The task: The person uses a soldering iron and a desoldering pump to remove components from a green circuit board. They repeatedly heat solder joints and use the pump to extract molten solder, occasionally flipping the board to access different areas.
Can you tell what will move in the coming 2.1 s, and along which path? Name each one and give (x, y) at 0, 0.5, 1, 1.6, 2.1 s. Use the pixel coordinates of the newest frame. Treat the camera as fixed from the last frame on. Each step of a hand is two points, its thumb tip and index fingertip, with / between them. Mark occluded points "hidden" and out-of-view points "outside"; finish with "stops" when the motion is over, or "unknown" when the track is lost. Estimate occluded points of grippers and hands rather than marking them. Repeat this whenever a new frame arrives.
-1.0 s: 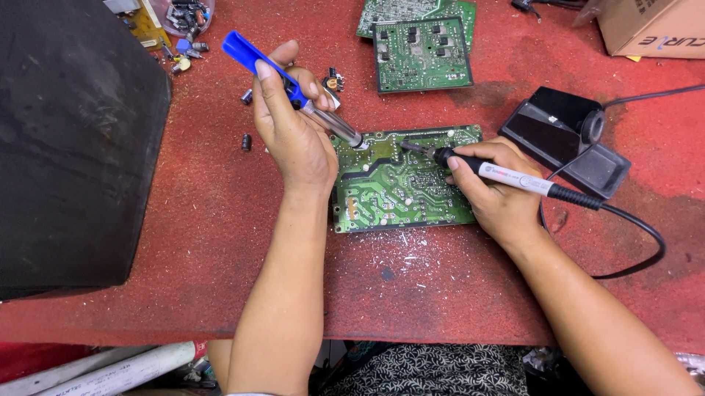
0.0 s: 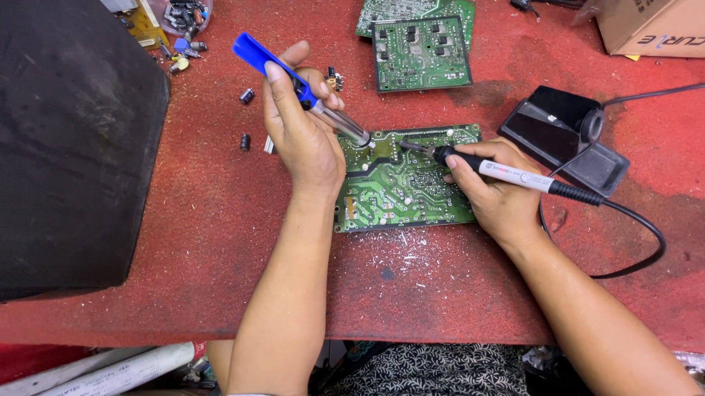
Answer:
blue and silver desoldering pump: (304, 92) (327, 89) (336, 89) (383, 58) (245, 103)
white and black soldering iron: (501, 173) (504, 166) (506, 159) (529, 143) (506, 151)
left hand: (270, 72)/(305, 52) (323, 82)/(319, 50) (334, 83)/(332, 51) (401, 76)/(392, 40) (186, 81)/(263, 91)
right hand: (451, 156)/(461, 147) (454, 155)/(464, 149) (460, 149)/(466, 147) (489, 127)/(490, 128) (460, 140)/(463, 142)

